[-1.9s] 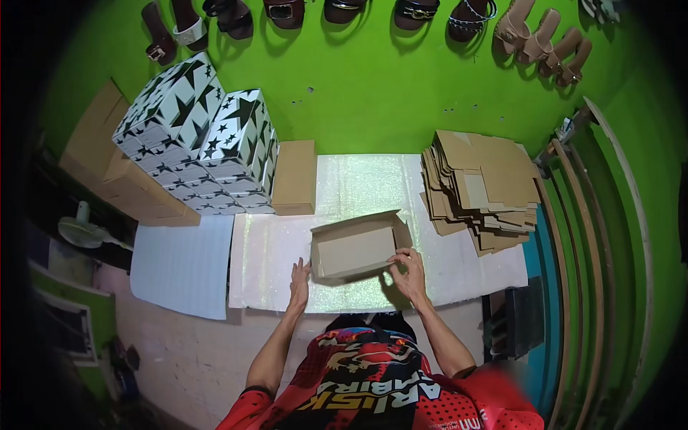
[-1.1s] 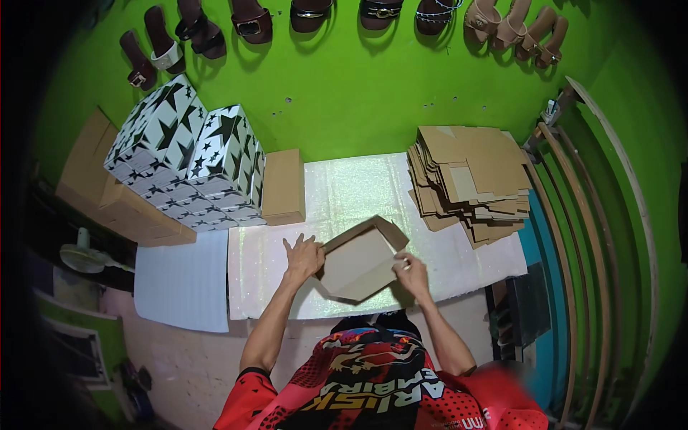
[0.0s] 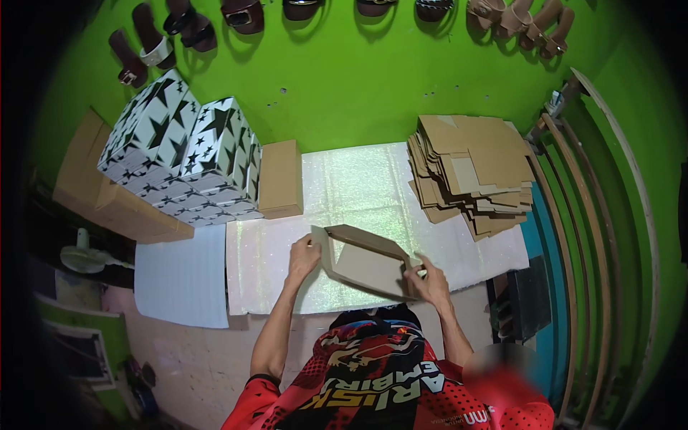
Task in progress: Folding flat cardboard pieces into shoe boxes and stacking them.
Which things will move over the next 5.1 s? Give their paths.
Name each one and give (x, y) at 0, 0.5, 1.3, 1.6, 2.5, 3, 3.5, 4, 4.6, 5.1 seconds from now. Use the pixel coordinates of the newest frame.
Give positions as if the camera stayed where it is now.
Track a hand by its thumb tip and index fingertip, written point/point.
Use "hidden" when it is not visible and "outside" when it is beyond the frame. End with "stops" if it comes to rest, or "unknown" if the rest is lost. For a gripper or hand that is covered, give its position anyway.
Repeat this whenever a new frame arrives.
brown cardboard shoe box: (365, 264) (358, 261) (350, 263) (353, 268) (353, 262) (352, 262) (354, 259) stops
left hand: (322, 244)/(317, 235) (302, 265)/(293, 243) (296, 263)/(286, 250) (305, 265)/(301, 252) (331, 251)/(323, 234) (329, 258)/(319, 239) (308, 264)/(308, 244) (316, 303)/(301, 260) (322, 267)/(289, 243) (368, 282)/(351, 252)
right hand: (408, 273)/(419, 253) (424, 243)/(429, 232) (382, 301)/(373, 288) (377, 301)/(370, 283) (353, 301)/(350, 267) (368, 262)/(380, 232) (409, 254)/(404, 234) (399, 297)/(394, 265) (388, 255)/(406, 225) (397, 253)/(431, 235)

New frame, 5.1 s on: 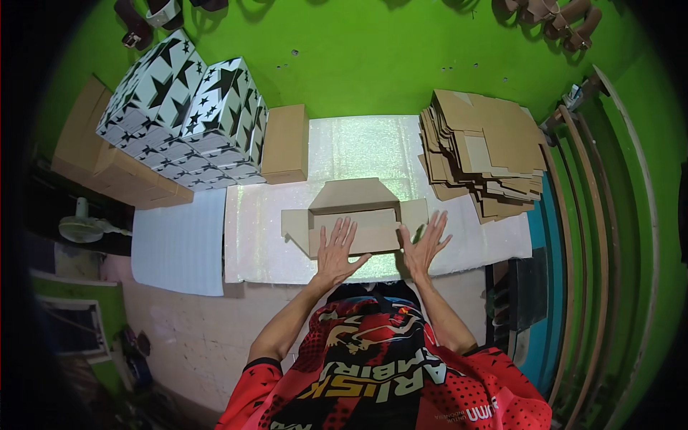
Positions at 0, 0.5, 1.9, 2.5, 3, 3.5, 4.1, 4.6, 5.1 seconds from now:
left hand: (368, 255)/(354, 222) (373, 254)/(360, 222) (302, 248)/(287, 228) (335, 255)/(333, 223) (337, 256)/(334, 223) (350, 258)/(324, 219) (346, 259)/(316, 225) (357, 264)/(346, 230) (365, 256)/(350, 223)
right hand: (401, 227)/(438, 212) (373, 251)/(388, 221) (348, 260)/(353, 223) (349, 260)/(352, 227) (349, 259)/(354, 227) (366, 198)/(375, 169) (363, 228)/(369, 219) (359, 221)/(363, 201) (338, 219)/(349, 185)

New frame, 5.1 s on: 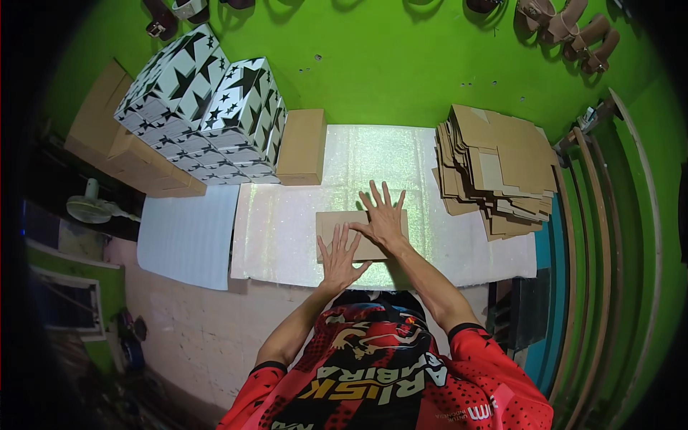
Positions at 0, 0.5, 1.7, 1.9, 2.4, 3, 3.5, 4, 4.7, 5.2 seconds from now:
brown cardboard shoe box: (361, 235) (357, 235) (361, 235) (365, 224) (368, 209) (366, 217) stops
left hand: (371, 265)/(359, 231) (376, 265)/(349, 223) (319, 209)/(317, 220) (319, 203)/(316, 211) (320, 245)/(318, 229) (324, 227)/(320, 213) (319, 228)/(319, 213) (330, 247)/(315, 220) unknown
right hand: (348, 226)/(361, 194) (356, 219)/(365, 200) (397, 203)/(410, 207) (405, 197)/(416, 203) (416, 242)/(421, 228) (416, 215)/(416, 205) (417, 219)/(416, 208) (404, 242)/(419, 216) (402, 243)/(413, 217) (399, 224)/(416, 208)

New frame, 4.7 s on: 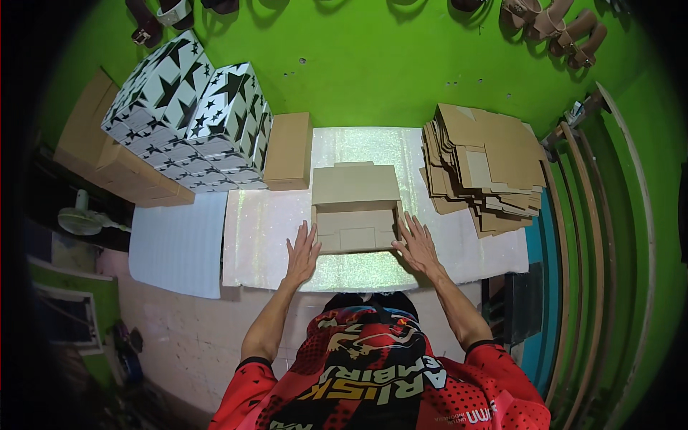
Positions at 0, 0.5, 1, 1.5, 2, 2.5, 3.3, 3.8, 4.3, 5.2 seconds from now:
brown cardboard shoe box: (356, 218) (353, 218) (356, 215) (355, 216) (359, 225) (357, 227) (356, 225) (355, 220) (360, 230) (301, 145)
right hand: (392, 244)/(402, 218) (388, 225)/(404, 209) (380, 242)/(394, 211) (401, 200)/(398, 193) (406, 202)/(399, 199) (369, 258)/(368, 228) (371, 252)/(367, 230) (375, 226)/(381, 202) (371, 280)/(370, 255) (314, 191)/(308, 173)

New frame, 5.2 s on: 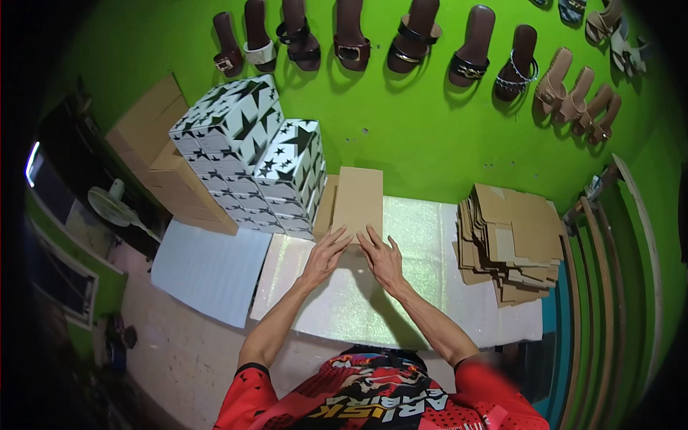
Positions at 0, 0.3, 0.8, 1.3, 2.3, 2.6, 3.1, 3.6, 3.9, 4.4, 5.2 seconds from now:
brown cardboard shoe box: (358, 206) (335, 197) stops
brown cardboard shoe box blank: (519, 226) (519, 226) (519, 226) (519, 226) (519, 226) (519, 226) (519, 226) (517, 234) (497, 241) (443, 270) (397, 290)
left hand: (343, 251)/(351, 236) (324, 250)/(330, 223) (327, 251)/(332, 220) (340, 255)/(341, 225) (484, 224)/(466, 206) (487, 226)/(463, 206) (484, 232)/(460, 212) (482, 223)/(463, 205) (468, 222)/(449, 210) (413, 253)/(399, 256) (377, 255)/(368, 254)
right hand: (361, 250)/(359, 233) (347, 240)/(338, 222) (352, 233)/(341, 216) (359, 238)/(361, 219) (524, 232)/(532, 223) (515, 215)/(522, 205) (506, 208)/(518, 194) (525, 206)/(526, 203) (504, 221)/(505, 217) (446, 247)/(446, 242) (412, 305)/(411, 299)

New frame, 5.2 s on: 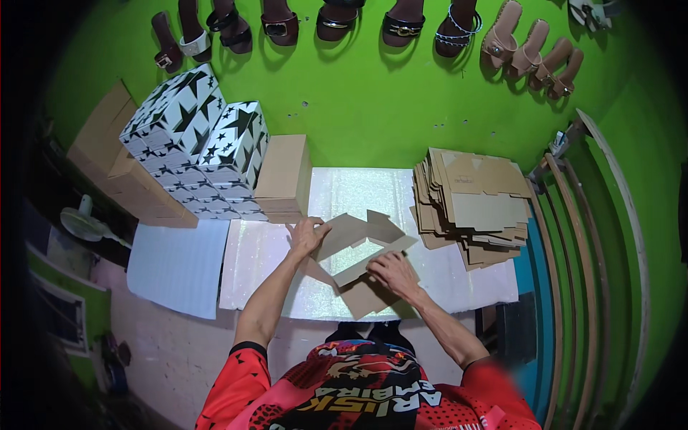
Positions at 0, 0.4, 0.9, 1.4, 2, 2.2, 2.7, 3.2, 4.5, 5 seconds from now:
brown cardboard shoe box blank: (355, 261) (352, 279) (352, 282) (348, 281) (347, 277) stops
left hand: (330, 227)/(322, 228) (352, 245)/(345, 242) (340, 246)/(338, 233) (315, 252)/(304, 235) (326, 255)/(318, 239) (339, 271)/(327, 251) (346, 297)/(326, 256) (343, 301)/(333, 256) (313, 286)/(288, 269) (299, 285)/(279, 271)
right hand: (372, 275)/(369, 269) (345, 295)/(343, 289) (344, 316)/(335, 299) (345, 309)/(345, 287) (341, 283)/(348, 246) (341, 284)/(348, 247) (373, 301)/(367, 253) (370, 295)/(368, 253) (411, 283)/(418, 256) (362, 308)/(357, 298)

